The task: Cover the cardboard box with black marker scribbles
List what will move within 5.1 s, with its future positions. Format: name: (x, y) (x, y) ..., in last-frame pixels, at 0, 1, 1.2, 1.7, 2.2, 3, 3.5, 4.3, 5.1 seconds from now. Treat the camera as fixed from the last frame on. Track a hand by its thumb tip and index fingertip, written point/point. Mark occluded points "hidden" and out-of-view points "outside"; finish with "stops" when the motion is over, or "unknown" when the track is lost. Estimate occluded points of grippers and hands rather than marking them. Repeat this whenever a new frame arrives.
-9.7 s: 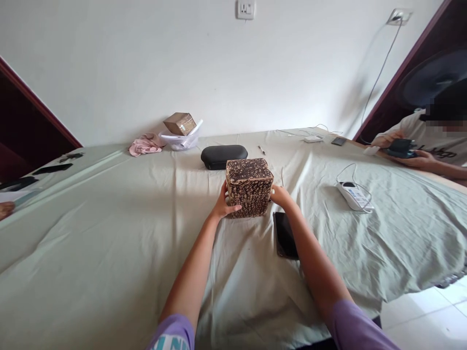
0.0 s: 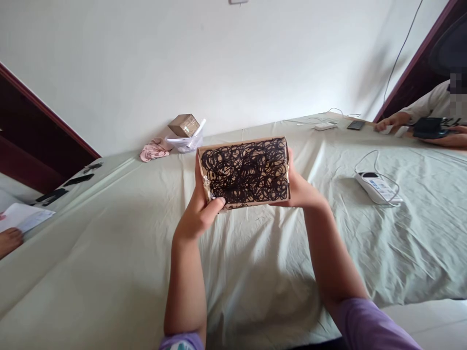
cardboard box with black scribbles: (244, 173) (245, 191) (245, 190) (245, 191) (242, 191) (237, 190) (237, 190) (240, 201) (240, 201)
black marker pen: hidden hidden (277, 172) (270, 174) (280, 187) (265, 190) (272, 177) (270, 173) (274, 187)
small black marker cap: hidden hidden (274, 186) (271, 188) (268, 189) hidden hidden (256, 169) (242, 184)
left hand: (229, 197)/(208, 153) (241, 206)/(229, 176) (240, 205)/(228, 176) (241, 201)/(228, 174) (234, 189)/(225, 176) (228, 181)/(223, 179) (227, 184)/(217, 174) (226, 183)/(220, 161) (241, 180)/(245, 167)
right hand: (260, 210)/(266, 138) (267, 184)/(268, 184) (274, 168)/(272, 171) (266, 177)/(263, 176) (275, 183)/(269, 180) (250, 184)/(249, 186) (259, 169)/(257, 170) (254, 174)/(254, 164) (253, 178)/(251, 181)

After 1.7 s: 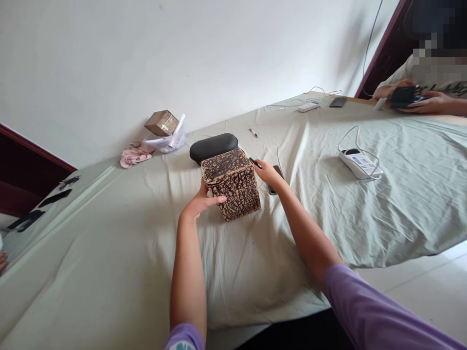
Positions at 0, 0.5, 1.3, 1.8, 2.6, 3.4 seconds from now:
cardboard box with black scribbles: (231, 185) (228, 186) (223, 185) (224, 185) (219, 199) (219, 199)
black marker pen: (256, 163) (265, 176) (249, 182) (255, 168) (249, 165) (251, 180)
small black marker cap: (258, 178) (254, 180) hidden hidden (233, 162) (217, 181)
left hand: (227, 196)/(212, 170) (219, 185)/(209, 173) (212, 178)/(208, 176) (211, 181)/(201, 171) (199, 183)/(191, 160) (214, 178)/(220, 162)
right hand: (252, 167)/(250, 167) (260, 172)/(254, 170) (234, 178)/(233, 180) (240, 161)/(239, 162) (233, 168)/(231, 158) (227, 173)/(227, 176)

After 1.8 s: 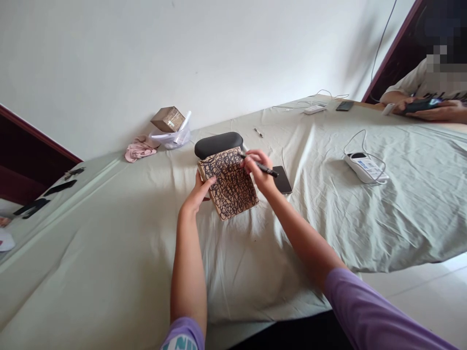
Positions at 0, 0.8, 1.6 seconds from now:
cardboard box with black scribbles: (228, 183) (226, 193) (226, 193)
black marker pen: (261, 166) (257, 161) (260, 176)
small black marker cap: hidden (242, 158) (226, 175)
left hand: (216, 177)/(206, 168) (208, 176)/(201, 154) (224, 172)/(229, 157)
right hand: (247, 158)/(245, 159) (241, 164)/(240, 154) (236, 168)/(236, 171)

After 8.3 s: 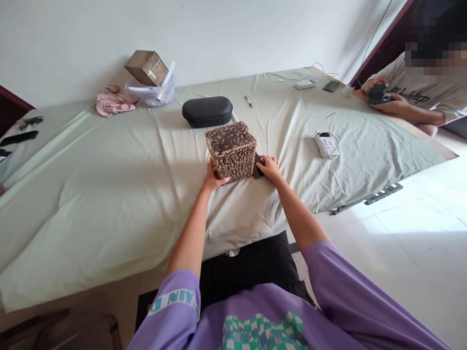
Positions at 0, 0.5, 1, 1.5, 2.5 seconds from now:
cardboard box with black scribbles: (231, 153) (228, 151) (227, 150) (227, 151) (244, 192)
black smartphone: (259, 166) (257, 164) (256, 163) (256, 164) (249, 162)
left hand: (230, 180)/(214, 158) (228, 178)/(214, 158) (226, 175)/(214, 159) (225, 175)/(215, 159) (217, 218)/(186, 177)
right hand: (257, 164)/(258, 159) (254, 171)/(261, 160) (254, 171)/(260, 161) (255, 171)/(260, 161) (277, 207)/(283, 155)

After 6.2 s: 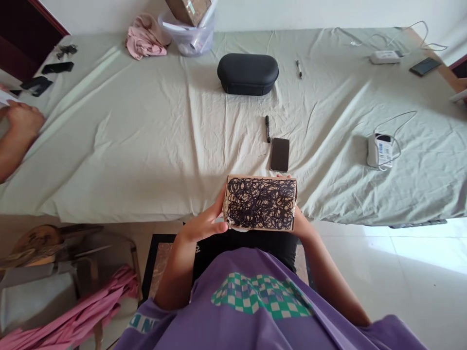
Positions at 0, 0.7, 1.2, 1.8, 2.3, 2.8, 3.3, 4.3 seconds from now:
cardboard box with black scribbles: (260, 203) (256, 195) (264, 160) (261, 152) (263, 152) (263, 152) (259, 151) (257, 149)
black marker pen: (267, 128) (267, 128) (267, 128) (306, 135) (270, 218) (333, 208) (299, 160) (284, 146)
small black marker cap: (268, 139) (268, 139) (280, 145) (297, 154) (255, 212) (230, 198) (228, 158) (230, 150)
left hand: (236, 230)/(233, 181) (236, 221)/(235, 179) (254, 191)/(241, 162) (248, 178)/(237, 160) (259, 214)/(259, 207) (228, 194)/(230, 207) (243, 177)/(234, 149) (247, 155)/(238, 142)
right hand: (261, 231)/(270, 181) (259, 221)/(269, 174) (275, 127)/(278, 126) (301, 131)/(296, 137) (273, 224)/(263, 212) (324, 202)/(307, 206) (279, 166)/(290, 151) (274, 140)/(272, 137)

